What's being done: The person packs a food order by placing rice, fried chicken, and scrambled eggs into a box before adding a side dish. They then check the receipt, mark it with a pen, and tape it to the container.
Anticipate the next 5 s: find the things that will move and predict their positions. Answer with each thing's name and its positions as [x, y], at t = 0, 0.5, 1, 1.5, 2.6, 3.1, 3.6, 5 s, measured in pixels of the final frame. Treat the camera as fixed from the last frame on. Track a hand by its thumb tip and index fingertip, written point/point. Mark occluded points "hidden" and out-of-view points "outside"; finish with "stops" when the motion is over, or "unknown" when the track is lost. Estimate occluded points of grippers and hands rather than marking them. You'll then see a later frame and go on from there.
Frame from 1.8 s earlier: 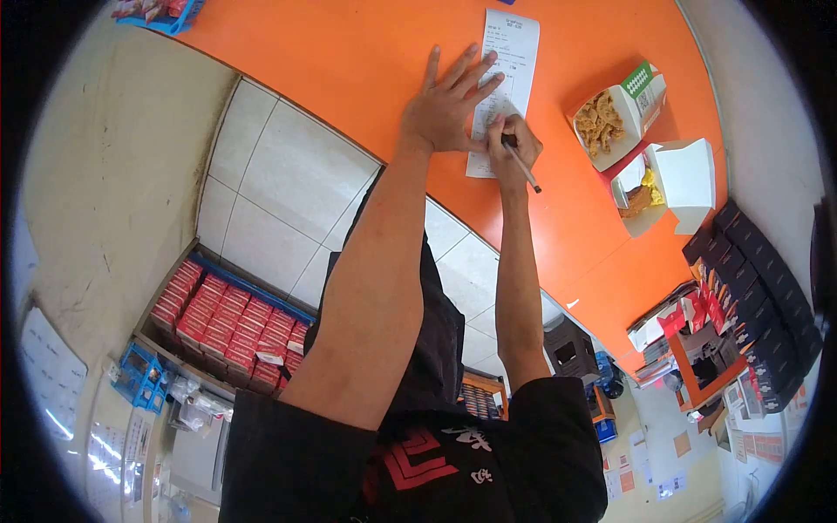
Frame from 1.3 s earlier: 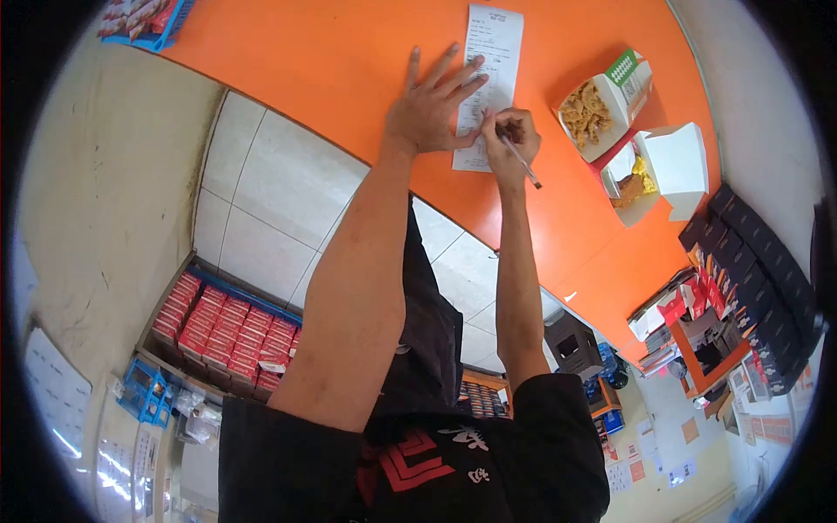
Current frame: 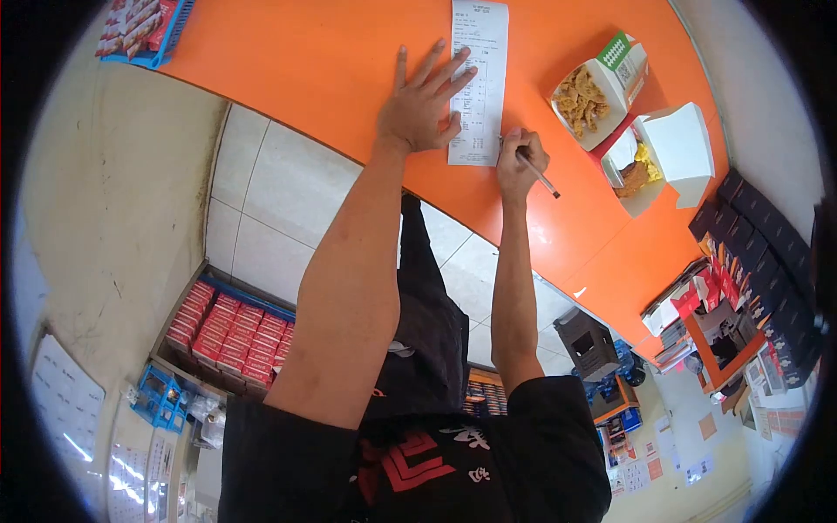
white paper receipt: [479, 81] [479, 81] [479, 81] [479, 81] [479, 81] [479, 81] [479, 81] [640, 236]
black ballpoint pen: [534, 169] [517, 164] [550, 109] stops
white and red meal box with rice, chicken and eggs: [640, 163] [640, 163] [639, 165] [594, 238] [587, 253] [572, 250] [579, 227] [607, 185]
left hand: [451, 113]/[475, 73] [471, 133]/[477, 72] [467, 114]/[474, 61] [452, 104]/[455, 61] [588, 255]/[580, 226] [604, 233]/[584, 220] [496, 28]/[435, 9] [614, 212]/[640, 185]
right hand: [511, 125]/[511, 147] [521, 129]/[524, 133] [704, 157]/[727, 150] [613, 300]/[618, 293] [609, 284]/[622, 274] [616, 261]/[613, 245] [581, 263]/[573, 271] [575, 228]/[591, 236]

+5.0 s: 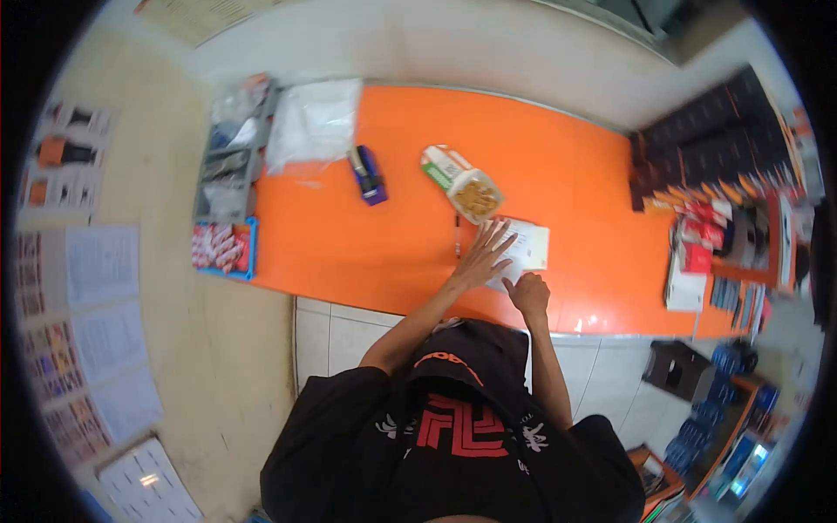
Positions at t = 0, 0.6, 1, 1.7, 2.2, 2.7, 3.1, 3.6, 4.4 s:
white paper receipt: [507, 256] [394, 184] [394, 184] [394, 184] [394, 184] [415, 207] [470, 269] [536, 246] [533, 246]
strip of clear tape: hidden hidden [358, 175] [373, 217] [376, 221] [364, 181] [484, 218] [506, 210] [530, 240]
left hand: [503, 257]/[505, 232] [347, 196]/[376, 195] [341, 188]/[372, 193] [366, 189]/[371, 189] [369, 191]/[371, 193] [333, 182]/[335, 182] [448, 204]/[448, 199] [489, 213]/[488, 210] [498, 237]/[493, 237]
right hand: [499, 282]/[520, 280] [364, 189]/[368, 193] [359, 176]/[365, 181] [382, 248]/[390, 252] [384, 246]/[392, 250] [394, 188]/[400, 190] [516, 235]/[521, 248] [530, 217]/[538, 215] [557, 244]/[564, 247]

